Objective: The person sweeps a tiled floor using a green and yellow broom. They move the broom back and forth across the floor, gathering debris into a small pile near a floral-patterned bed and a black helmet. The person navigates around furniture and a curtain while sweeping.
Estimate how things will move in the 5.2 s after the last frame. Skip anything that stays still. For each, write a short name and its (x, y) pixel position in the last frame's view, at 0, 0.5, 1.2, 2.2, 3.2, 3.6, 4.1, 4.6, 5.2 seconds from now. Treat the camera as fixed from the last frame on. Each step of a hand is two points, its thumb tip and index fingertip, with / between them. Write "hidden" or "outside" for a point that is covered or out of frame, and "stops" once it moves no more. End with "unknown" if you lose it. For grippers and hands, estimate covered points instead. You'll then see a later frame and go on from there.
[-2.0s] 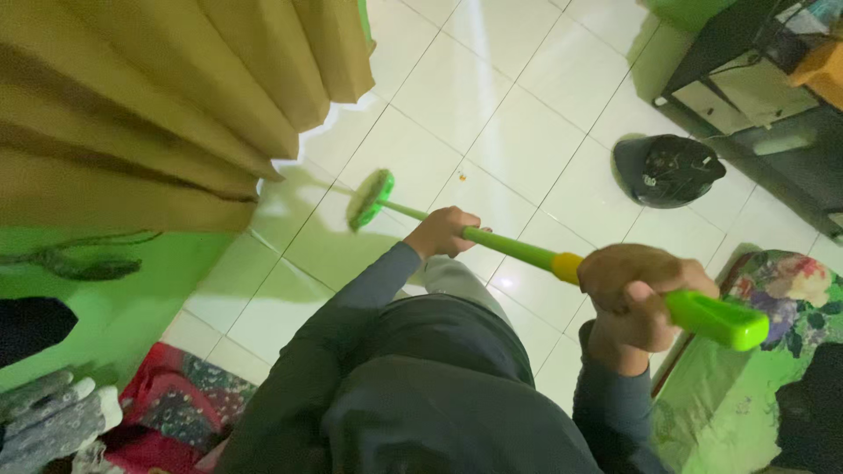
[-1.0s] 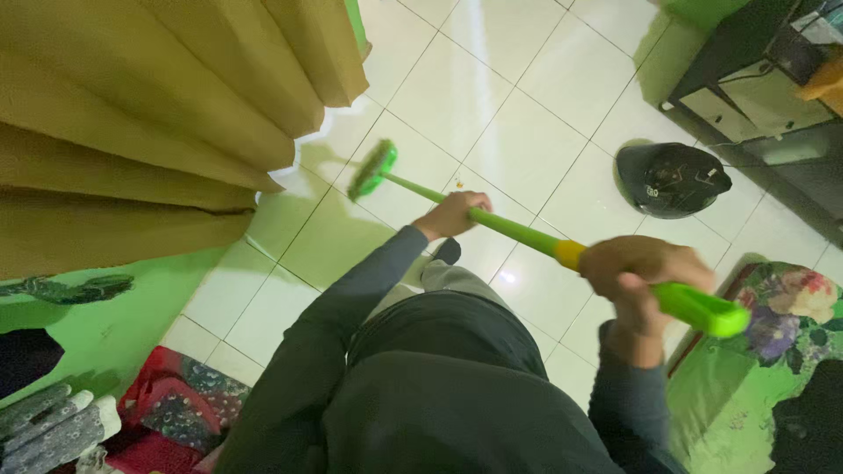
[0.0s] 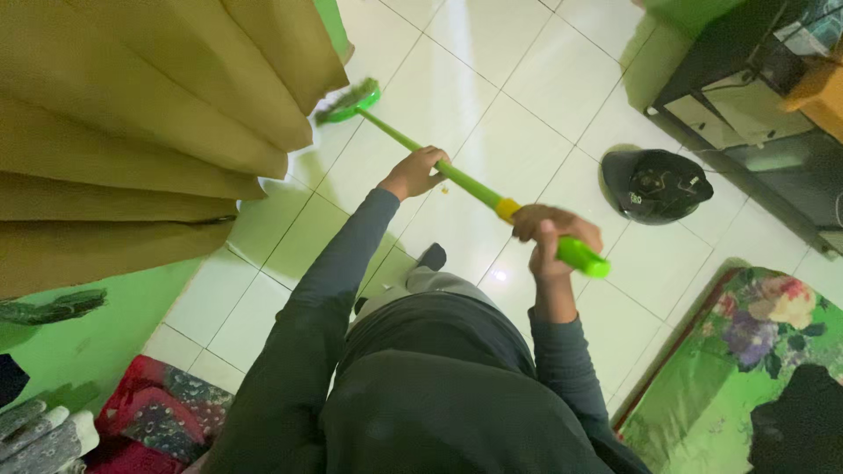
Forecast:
green and yellow broom: (458, 178) (514, 196) (477, 115) (429, 18) (404, 35) (398, 44) (483, 160) (488, 199) (466, 38)
left hand: (446, 177)/(447, 168) (493, 200)/(497, 192) (466, 150)/(455, 143) (434, 88)/(447, 93) (413, 68)/(408, 73) (402, 82)/(402, 91) (466, 177)/(466, 188) (464, 199)/(470, 204) (451, 71)/(461, 76)
right hand: (555, 221)/(539, 237) (654, 249)/(660, 255) (622, 134)/(610, 147) outside outside/(410, 16) outside/(398, 31) (528, 182)/(545, 228) (546, 274)/(540, 311) outside/(494, 47)

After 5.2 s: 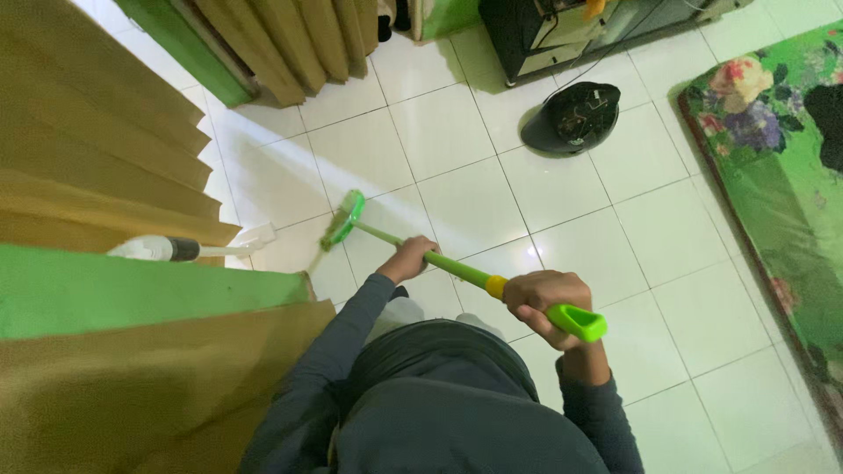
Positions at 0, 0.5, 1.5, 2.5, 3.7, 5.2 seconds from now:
green and yellow broom: (450, 266) (493, 293) (427, 233) (448, 210) (442, 78) outside
left hand: (428, 259)/(439, 255) (472, 294)/(475, 301) (415, 238)/(427, 241) (452, 216)/(433, 222) (441, 126)/(434, 124) (445, 63)/(457, 65)
right hand: (523, 307)/(549, 323) (574, 368)/(595, 391) (487, 262)/(501, 284) (632, 321)/(546, 282) outside/(515, 50) outside

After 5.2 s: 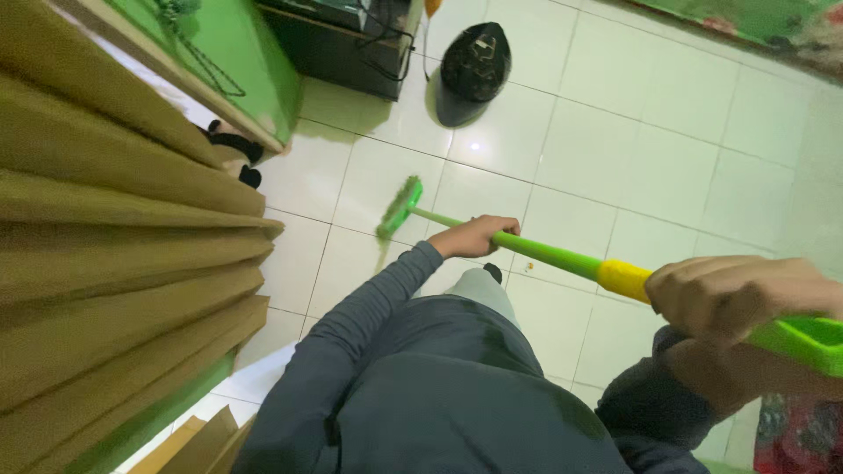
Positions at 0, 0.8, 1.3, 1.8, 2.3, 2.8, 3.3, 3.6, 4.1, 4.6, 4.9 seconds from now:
green and yellow broom: (535, 250) (447, 208) (578, 251) (667, 240) (688, 160) (723, 172) (704, 197) (623, 166) (601, 173) (541, 162) (416, 156)
left hand: (498, 243)/(514, 238) (421, 193)/(428, 193) (526, 244)/(539, 254) (580, 240)/(593, 257) (607, 168)/(616, 169) (627, 193)/(636, 196) (621, 205)/(626, 207) (556, 174)/(562, 173) (533, 200)/(540, 191) (490, 177)/(495, 171) (395, 163)/(399, 159)
right hand: outside/(732, 338) (571, 280)/(525, 293) outside/(759, 377) outside outside outside outside outside outside/(841, 207) (808, 168)/(747, 205) (514, 158)/(515, 185)

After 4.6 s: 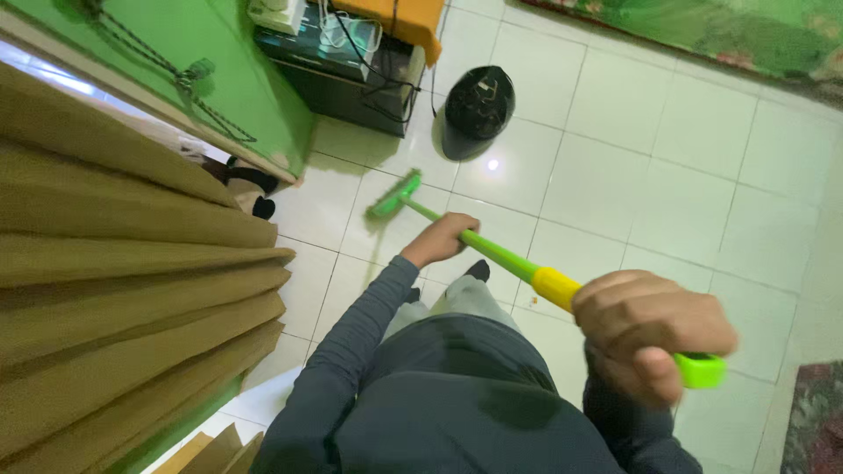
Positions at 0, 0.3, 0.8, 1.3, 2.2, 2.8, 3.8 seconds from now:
green and yellow broom: (490, 250) (388, 227) (363, 246) (367, 276) (395, 386) (369, 414) (321, 397)
left hand: (465, 240)/(469, 235) (382, 218)/(385, 214) (369, 232)/(368, 228) (390, 249)/(367, 246) (415, 335)/(396, 341) (384, 355)/(373, 367) (348, 372)/(345, 358)
right hand: (644, 345)/(621, 352) (443, 268)/(449, 288) (400, 300)/(414, 319) (385, 375)/(404, 364) outside outside outside

